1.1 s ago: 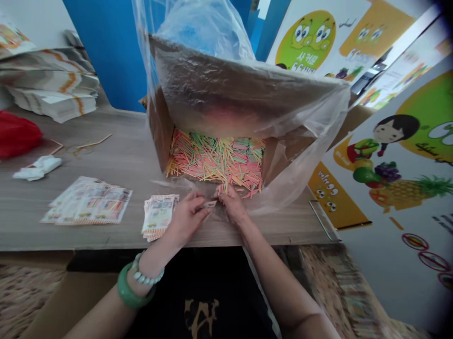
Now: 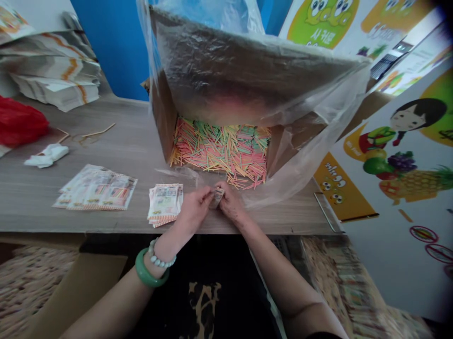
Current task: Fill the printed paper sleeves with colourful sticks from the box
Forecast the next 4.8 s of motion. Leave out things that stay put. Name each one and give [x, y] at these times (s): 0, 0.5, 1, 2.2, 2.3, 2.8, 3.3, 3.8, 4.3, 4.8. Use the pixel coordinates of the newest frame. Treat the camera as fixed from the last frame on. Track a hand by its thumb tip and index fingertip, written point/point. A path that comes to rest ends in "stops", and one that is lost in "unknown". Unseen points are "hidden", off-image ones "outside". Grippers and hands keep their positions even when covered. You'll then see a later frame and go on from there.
printed paper sleeve: [216, 196] [210, 202] [208, 210] [206, 207] [207, 205] [208, 211] [203, 213] [205, 197] [200, 199] [168, 192]
bunch of colourful sticks: hidden hidden [228, 184] [225, 187] [225, 186] [223, 184] [208, 195] [206, 197] [199, 201] hidden
left hand: [218, 196]/[222, 200] [212, 195]/[211, 195] [211, 202]/[208, 209] [208, 204]/[201, 213] [207, 205]/[202, 212] [209, 207]/[201, 216] [210, 205]/[206, 213] [203, 193]/[205, 197] [201, 192]/[204, 192] [163, 187]/[165, 197]
right hand: [214, 192]/[213, 193] [217, 189]/[215, 190] [231, 174]/[230, 177] [223, 182]/[223, 185] [216, 190]/[217, 194] [225, 175]/[225, 178] [209, 191]/[208, 198] [212, 196]/[207, 186] [209, 194]/[212, 201] [161, 196]/[158, 189]

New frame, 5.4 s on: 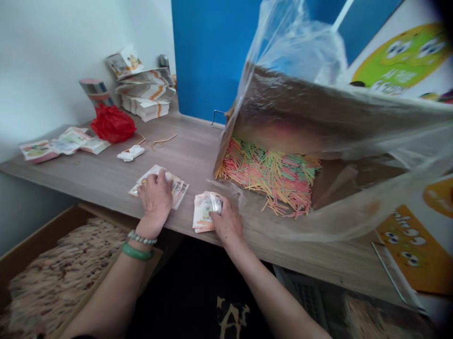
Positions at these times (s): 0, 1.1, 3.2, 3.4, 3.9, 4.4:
printed paper sleeve: [160, 183] [168, 188] stops
printed paper sleeve: [209, 208] [248, 221] [262, 239] stops
left hand: [170, 181]/[163, 171] [256, 218]/[253, 220] [265, 230]/[260, 234] [265, 230]/[261, 235] [261, 230]/[261, 234] [261, 230]/[261, 233]
right hand: [214, 211]/[218, 199] [276, 204]/[278, 201] [297, 183]/[293, 180] [290, 191]/[284, 186] unknown

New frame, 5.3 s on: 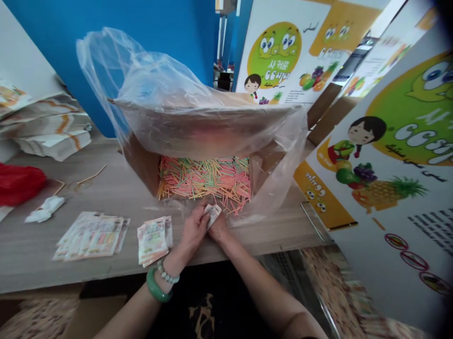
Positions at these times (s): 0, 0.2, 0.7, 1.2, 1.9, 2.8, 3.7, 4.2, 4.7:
printed paper sleeve: [212, 215] [201, 211] [192, 212] [186, 218] [187, 220] [195, 230] [195, 202] [167, 250] [84, 236]
bunch of colourful sticks: hidden hidden [205, 207] [207, 206] [205, 213] [191, 210] [193, 199] hidden hidden
left hand: [209, 214]/[212, 205] [201, 211]/[201, 210] [193, 212]/[196, 212] [190, 211]/[186, 218] [186, 218]/[183, 228] [196, 224]/[188, 232] [192, 193]/[198, 197] [163, 238]/[167, 247] [95, 227]/[99, 227]
right hand: [199, 216]/[198, 217] [203, 212]/[200, 207] [203, 211]/[197, 207] [204, 209]/[200, 205] [208, 212]/[205, 213] [195, 200]/[196, 203] [204, 204]/[206, 204] [166, 253]/[166, 252] [164, 236]/[170, 237]

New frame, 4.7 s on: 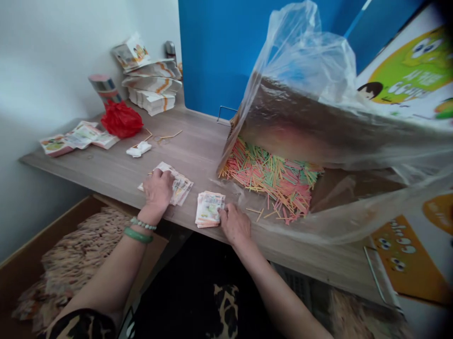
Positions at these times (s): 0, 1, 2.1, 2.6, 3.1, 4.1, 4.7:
printed paper sleeve: [210, 208] [229, 219] hidden hidden [292, 255] [269, 208] [253, 216]
bunch of colourful sticks: hidden hidden hidden hidden [305, 192] [277, 197] [273, 198]
left hand: [173, 176]/[172, 178] [231, 214]/[223, 220] [273, 226]/[277, 232] [273, 225]/[278, 233] [286, 250]/[283, 256] [273, 209]/[265, 212] [262, 211]/[252, 208]
right hand: [221, 209]/[222, 212] [253, 235]/[245, 218] [296, 209]/[295, 203] [297, 200]/[294, 196] [304, 194]/[297, 189] [271, 199]/[269, 201] [269, 201]/[268, 201]

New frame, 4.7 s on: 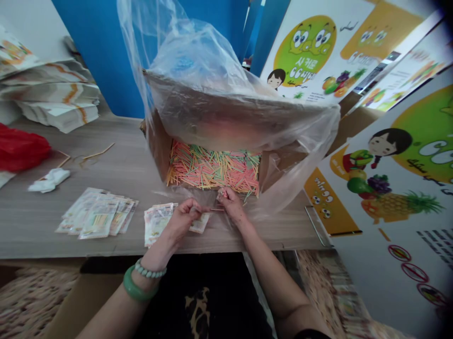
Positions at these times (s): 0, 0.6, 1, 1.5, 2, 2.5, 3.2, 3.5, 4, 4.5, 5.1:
printed paper sleeve: [200, 220] [206, 212] [207, 212] [201, 213] [199, 214] [203, 217] [198, 218] [198, 219] [196, 215] [197, 216] [200, 217]
bunch of colourful sticks: [223, 193] [224, 198] [228, 194] [229, 197] [226, 196] [213, 194] [210, 198] stops
left hand: [207, 211]/[199, 211] [207, 208]/[205, 215] [212, 208]/[211, 208] [207, 209]/[202, 216] [208, 208]/[196, 216] [213, 211]/[203, 217] [209, 209]/[199, 218] [209, 210]/[196, 218] [206, 209]/[197, 217] [208, 209]/[206, 213] [206, 209]/[203, 218]
right hand: [219, 197]/[220, 197] [223, 196]/[222, 199] [224, 195]/[224, 194] [229, 189]/[229, 190] [225, 186]/[224, 188] [219, 177]/[218, 181] [215, 186]/[214, 190] [214, 186]/[213, 190] [209, 186]/[208, 191] stops

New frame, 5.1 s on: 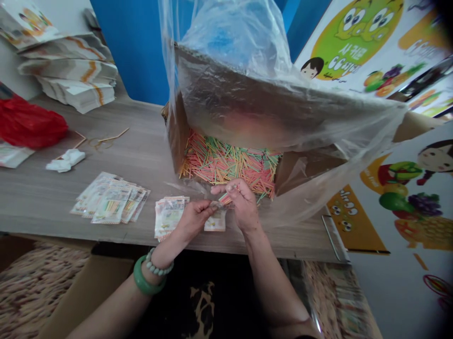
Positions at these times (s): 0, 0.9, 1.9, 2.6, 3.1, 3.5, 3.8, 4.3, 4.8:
printed paper sleeve: [215, 217] [215, 218] [211, 220] [219, 195] [204, 205] [105, 194] [108, 200] stops
left hand: [221, 207]/[216, 217] [222, 209]/[215, 217] [219, 212]/[211, 217] [221, 188]/[225, 190] [204, 205]/[206, 206] [118, 190]/[119, 191] [144, 196]/[143, 190] [220, 201]/[226, 201] [220, 179]/[223, 182]
right hand: [229, 186]/[226, 191] [229, 186]/[227, 190] [228, 184]/[229, 188] [235, 186]/[231, 178] [204, 211]/[208, 221] [221, 220]/[224, 218] [221, 223]/[220, 225] [246, 205]/[244, 194] [256, 213]/[250, 208]

